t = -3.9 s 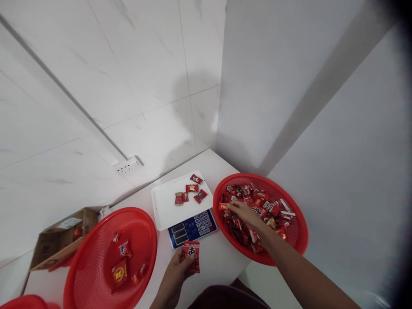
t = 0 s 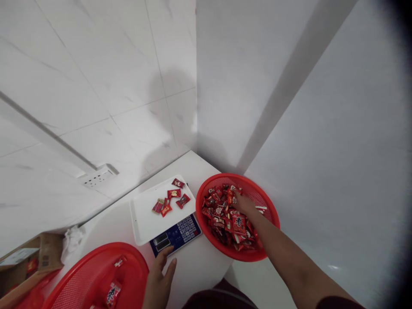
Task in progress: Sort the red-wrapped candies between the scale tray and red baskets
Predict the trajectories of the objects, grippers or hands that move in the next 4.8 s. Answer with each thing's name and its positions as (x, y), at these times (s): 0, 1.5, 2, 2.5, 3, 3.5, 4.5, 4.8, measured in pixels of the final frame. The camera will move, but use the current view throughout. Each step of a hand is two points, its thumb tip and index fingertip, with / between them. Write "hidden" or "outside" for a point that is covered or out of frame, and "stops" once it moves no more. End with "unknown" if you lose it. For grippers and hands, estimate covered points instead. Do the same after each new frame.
red basket full of candies: (237, 216) (237, 216) (237, 216) (237, 216) (241, 231) (236, 231) (248, 234) (250, 229)
left hand: (173, 257)/(171, 247) (172, 270)/(170, 263) (181, 262)/(178, 255) (206, 231)/(200, 223) (199, 226)/(200, 228) (192, 227)/(191, 232) (202, 238)/(199, 236) (209, 227)/(206, 230)
right hand: (233, 203)/(235, 189) (235, 199)/(233, 199) (217, 230)/(212, 217) (264, 206)/(266, 205) (277, 219)/(275, 221) (269, 216)/(267, 219) (287, 217)/(286, 217) (285, 218)/(281, 218)

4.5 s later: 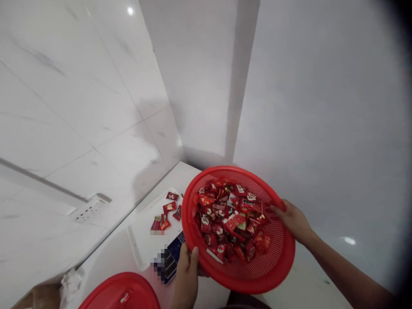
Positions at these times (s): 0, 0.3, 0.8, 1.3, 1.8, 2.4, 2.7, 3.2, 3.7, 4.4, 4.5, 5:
red basket full of candies: (238, 229) (241, 225) (233, 220) stops
red candy with white label: hidden hidden hidden hidden hidden (199, 242) (198, 245) (193, 246) (189, 248) (189, 251) (189, 247) (187, 248)
left hand: (197, 245)/(197, 244) (204, 232)/(203, 237) (206, 232)/(203, 225) (205, 245)/(197, 234) (201, 255)/(200, 250) (201, 248)/(202, 252) (196, 251)/(199, 259) (183, 243)/(188, 250) (190, 245)/(190, 238) (184, 249)/(190, 252) (182, 249)/(186, 252) (178, 249)/(179, 256)
right hand: (271, 204)/(272, 205) (271, 207)/(270, 208) (263, 208)/(260, 208) (231, 205)/(226, 203) (218, 205)/(218, 204) (200, 227)/(206, 235) (200, 228)/(206, 237) (200, 238)/(207, 241) (193, 250)/(193, 245) (190, 239)/(196, 243) (191, 237)/(198, 242) (193, 240)/(200, 244)

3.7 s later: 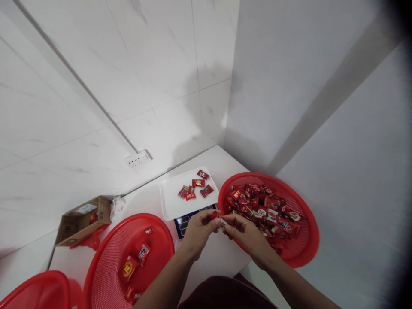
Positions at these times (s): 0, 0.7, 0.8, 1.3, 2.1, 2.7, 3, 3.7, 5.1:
left hand: (222, 219)/(221, 214) (215, 219)/(218, 224) (213, 219)/(214, 222) (208, 217)/(206, 223) (210, 215)/(208, 223) (210, 220)/(208, 220) (209, 222)/(209, 221) (215, 225)/(210, 214) (203, 235)/(201, 235)
right hand: (224, 225)/(221, 220) (222, 214)/(226, 220) (224, 213)/(228, 220) (225, 216)/(229, 222) (226, 216)/(231, 224) (226, 216)/(229, 217) (228, 214)/(224, 208) (222, 225)/(219, 217) (251, 215)/(248, 213)

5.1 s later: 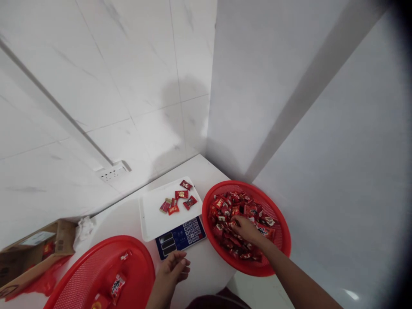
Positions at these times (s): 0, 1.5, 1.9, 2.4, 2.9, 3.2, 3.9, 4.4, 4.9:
bunch of dark red packets: hidden (204, 272) (179, 296) (187, 268) (202, 260) (202, 269) (205, 279) (209, 281) (207, 276)
small red and white candy: hidden hidden hidden (201, 233) (216, 240) (217, 256) (218, 263) (221, 265) (220, 262)
left hand: (186, 256)/(184, 256) (187, 278)/(191, 259) (177, 284)/(186, 262) (184, 251)/(191, 244) (212, 256)/(209, 240) (215, 264)/(212, 248) (215, 274)/(215, 262) (224, 284)/(220, 263) (220, 272)/(217, 258)
right hand: (233, 225)/(230, 223) (202, 241)/(202, 247) (184, 267)/(186, 264) (206, 238)/(206, 233) (220, 240)/(213, 229) (221, 252)/(210, 239) (221, 249)/(223, 256) (221, 252)/(224, 255) (221, 257)/(216, 244)

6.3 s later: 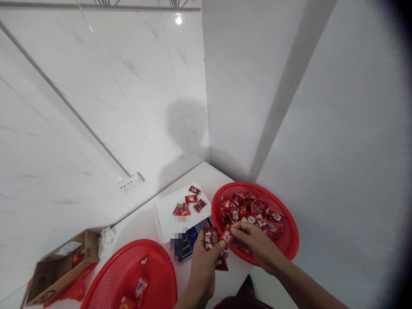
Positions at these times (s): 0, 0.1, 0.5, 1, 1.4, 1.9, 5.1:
bunch of dark red packets: (214, 246) (215, 247) (215, 250) (216, 251) (223, 253) (233, 234) hidden
left hand: (225, 241)/(218, 234) (226, 242)/(218, 235) (226, 243)/(217, 238) (220, 237)/(217, 236) (236, 256)/(224, 240) (232, 238)/(216, 215) (127, 255)/(122, 249)
right hand: (229, 228)/(230, 234) (229, 228)/(232, 234) (228, 233)/(229, 237) (235, 223)/(238, 233) (228, 239)/(230, 242) (244, 220)/(242, 219) (236, 232)/(234, 222)

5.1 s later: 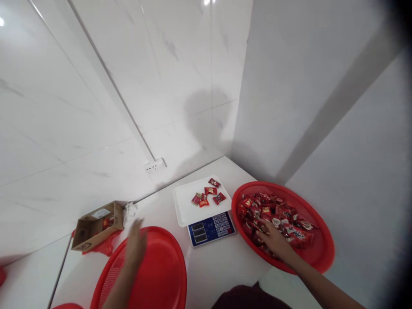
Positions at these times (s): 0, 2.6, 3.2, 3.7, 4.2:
red mesh sorting basket: (142, 275) hidden (150, 250) (150, 251) (153, 252)
dark red candy with white mark: (214, 183) (215, 181) (190, 210) hidden hidden
right hand: (257, 229)/(255, 219) (203, 193)/(200, 184) (194, 214)/(190, 210) (268, 217)/(266, 206) (282, 214)/(282, 208)

